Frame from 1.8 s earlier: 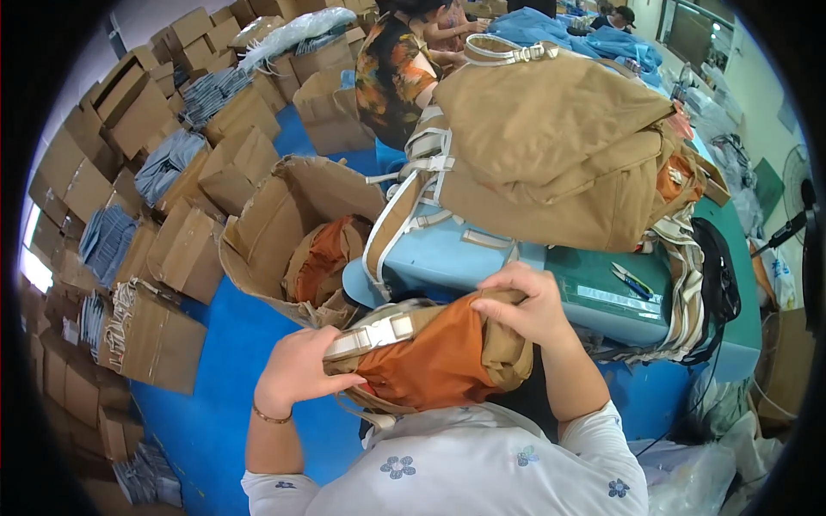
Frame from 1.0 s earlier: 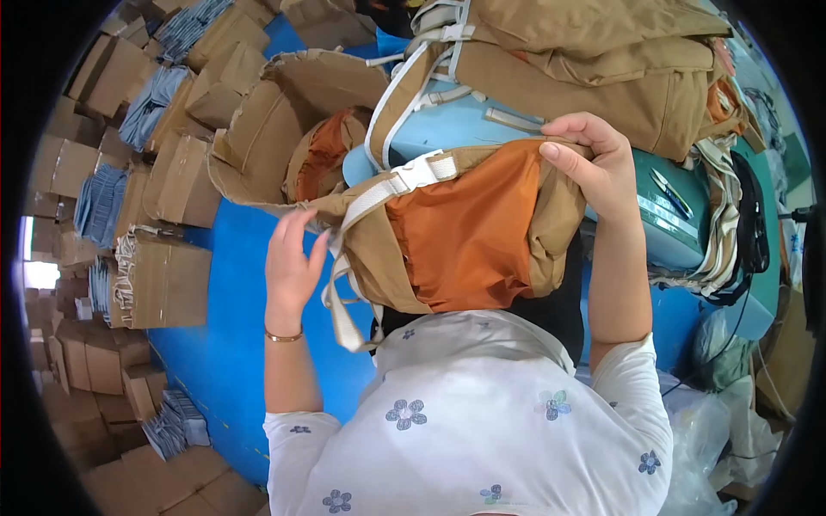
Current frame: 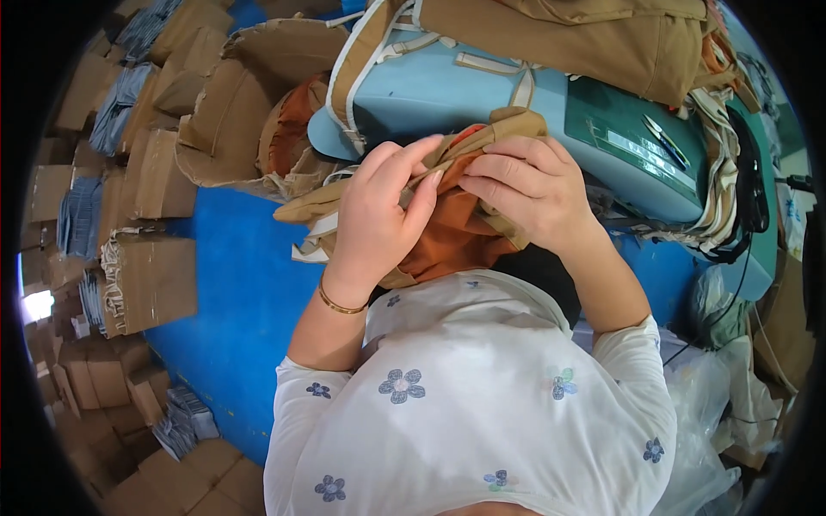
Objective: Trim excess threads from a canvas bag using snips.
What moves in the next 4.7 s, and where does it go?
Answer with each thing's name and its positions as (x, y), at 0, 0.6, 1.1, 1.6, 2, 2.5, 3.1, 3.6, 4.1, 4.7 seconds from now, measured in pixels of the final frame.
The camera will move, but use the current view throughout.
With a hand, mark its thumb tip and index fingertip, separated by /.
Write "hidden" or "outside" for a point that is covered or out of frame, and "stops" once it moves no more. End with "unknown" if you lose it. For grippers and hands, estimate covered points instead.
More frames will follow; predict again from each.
tan and orange canvas bag with white buckle: (436, 204) (461, 194) (441, 195) (440, 197) (432, 198) (438, 199) (424, 212) (433, 222) (450, 218) (449, 236)
blue and green thread snips: (666, 142) (666, 142) (679, 141) (518, 175) (502, 168) (509, 175) (572, 180) (584, 228) (575, 209) (577, 210)
left hand: (436, 177)/(439, 150) (449, 185)/(450, 177) (442, 185)/(441, 176) (444, 169)/(445, 160) (448, 160)/(447, 149) (457, 162)/(457, 152) (401, 285)/(388, 269) (403, 234)/(400, 203) (452, 244)/(440, 223) (444, 246)/(425, 258)
right hand: (497, 201)/(476, 178) (533, 187)/(525, 175) (671, 146)/(673, 142) (539, 204)/(529, 149) (537, 195)/(523, 148) (549, 202)/(535, 159) (540, 192)/(568, 169) (552, 237)/(586, 216) (540, 226)/(573, 205) (544, 226)/(569, 202)

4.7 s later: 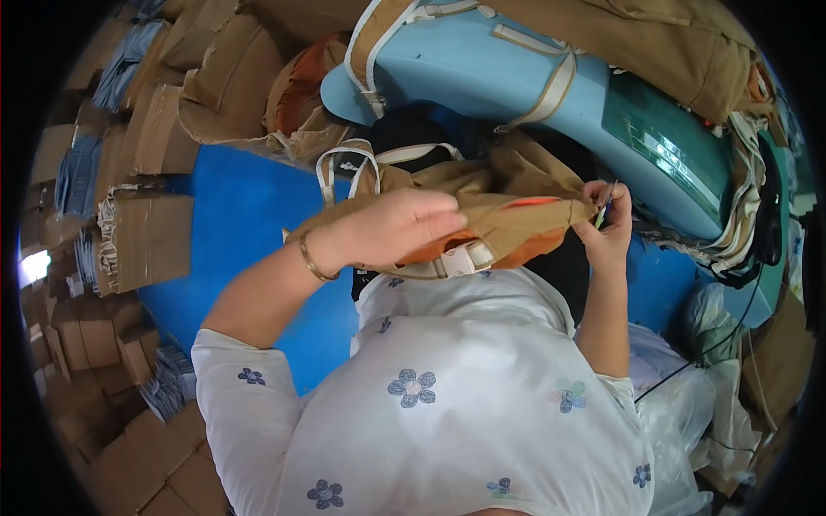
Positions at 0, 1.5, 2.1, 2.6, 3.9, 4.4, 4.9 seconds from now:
tan and orange canvas bag with white buckle: (465, 217) (478, 196) (483, 199) (486, 203) (481, 198) (474, 193) (474, 187)
blue and green thread snips: (603, 209) (542, 218) (547, 225) (541, 253) (531, 254) (561, 234) (534, 205)
left hand: (460, 228)/(437, 239) (497, 222)/(495, 226) (501, 228)/(499, 230) (505, 233)/(500, 235) (491, 224)/(490, 230) (477, 217)/(478, 220) (466, 216)/(465, 199)
right hand: (566, 220)/(593, 198) (511, 237)/(533, 222) (518, 240)/(538, 230) (510, 257)/(537, 239) (529, 274)/(540, 236) (544, 247)/(559, 238) (501, 219)/(518, 204)

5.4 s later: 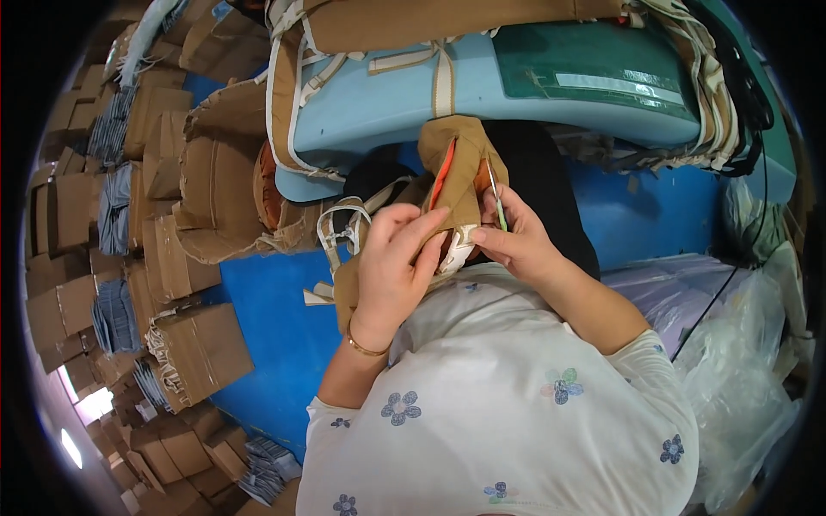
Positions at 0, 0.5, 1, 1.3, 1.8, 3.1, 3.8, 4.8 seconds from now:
blue and green thread snips: (497, 200) (500, 208) (498, 213) (497, 211) (510, 228) (504, 233) (502, 232) (497, 218)
left hand: (440, 237)/(441, 214) (440, 242)/(439, 234) (447, 244)/(450, 229) (447, 251)/(461, 239) (452, 248)/(448, 230) unknown
right hand: (473, 236)/(479, 206) (480, 242)/(487, 215) (478, 245)/(487, 221) (478, 245)/(487, 219) (502, 247)/(506, 217) (520, 242)/(509, 216) (506, 248)/(504, 223) (481, 243)/(492, 229)

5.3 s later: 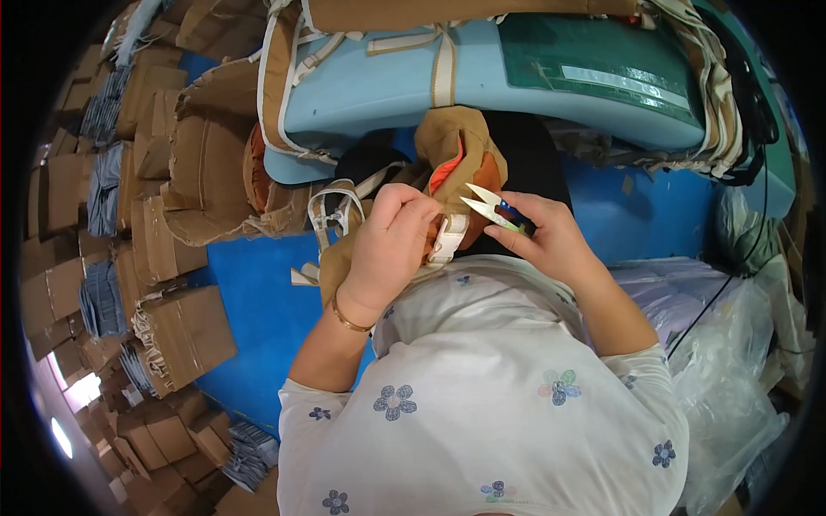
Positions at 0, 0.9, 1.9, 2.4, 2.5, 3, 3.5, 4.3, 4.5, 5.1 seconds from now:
blue and green thread snips: (498, 210) (494, 201) (487, 198) (495, 190) (498, 203) (487, 210) (523, 181) (496, 189) (498, 190) (524, 168)
left hand: (431, 213)/(433, 203) (422, 213)/(425, 198) (419, 231)/(434, 208) (430, 213)/(438, 191) (429, 213)/(436, 191) (435, 214)/(443, 191) (461, 235)/(452, 216) (454, 231)/(437, 210) (455, 232)/(441, 212) (443, 222)/(420, 201)
right hand: (491, 230)/(496, 208) (489, 222)/(495, 195) (450, 226)/(471, 205) (489, 215)/(489, 181) (503, 227)/(498, 189) (502, 232)/(494, 199) (506, 200)/(514, 186) (470, 211)/(487, 190) (473, 215)/(488, 193) (497, 195)/(514, 173)

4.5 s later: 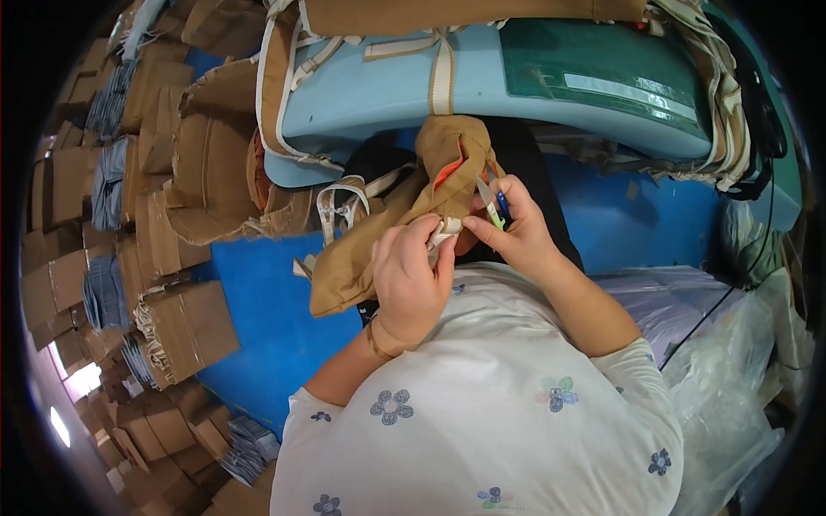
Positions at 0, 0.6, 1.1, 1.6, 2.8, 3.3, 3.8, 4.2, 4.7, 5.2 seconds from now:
blue and green thread snips: (494, 201) (521, 180) (481, 222) (484, 223) (500, 213) (488, 194) (493, 209) (484, 227) stops
left hand: (448, 243)/(434, 224) (437, 234)/(414, 212) (439, 230)/(413, 214) (441, 231)/(424, 210) (446, 229)/(438, 213) (436, 229)/(448, 205) (431, 221)/(441, 205) (432, 209)/(440, 199) unknown
right hand: (468, 226)/(484, 204) (492, 206)/(510, 185) (490, 237)/(479, 195) (498, 236)/(482, 196) (485, 229)/(485, 205) (470, 214)/(471, 192) (485, 227)/(481, 203) (483, 247)/(478, 213) (481, 241)/(478, 214) (480, 241)/(478, 218)

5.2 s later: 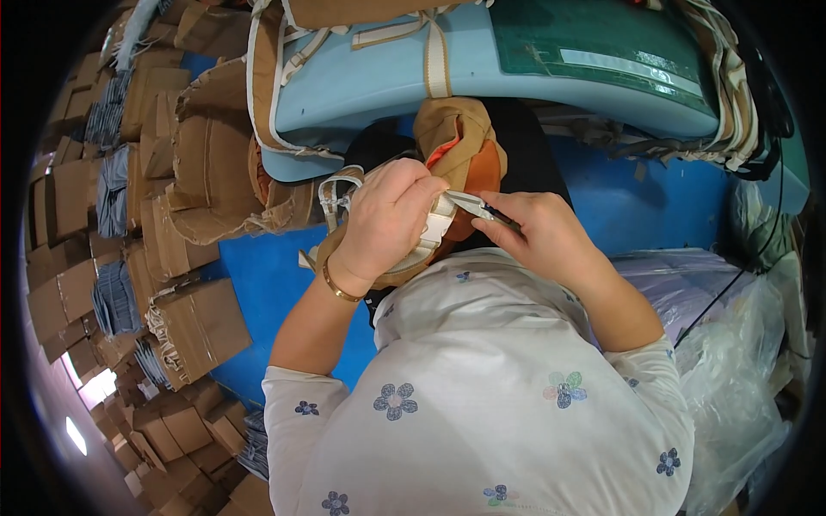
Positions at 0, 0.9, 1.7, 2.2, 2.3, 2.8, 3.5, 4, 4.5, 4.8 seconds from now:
tan and orange canvas bag with white buckle: hidden (420, 200) (411, 197) (388, 209) (389, 210) (381, 206) (354, 217) (352, 235) (318, 226) (347, 218)
blue and green thread snips: (483, 210) (519, 168) (479, 191) (414, 197) (385, 196) (443, 119) (627, 52) stops
right hand: (482, 225)/(479, 201) (514, 188)/(505, 174) (448, 211)/(457, 178) (435, 185)/(445, 158) (439, 177)/(448, 151) (511, 114)/(517, 72) (623, 45)/(613, 12) (376, 185)/(335, 140) (361, 119)/(343, 113) (419, 108)/(417, 96)

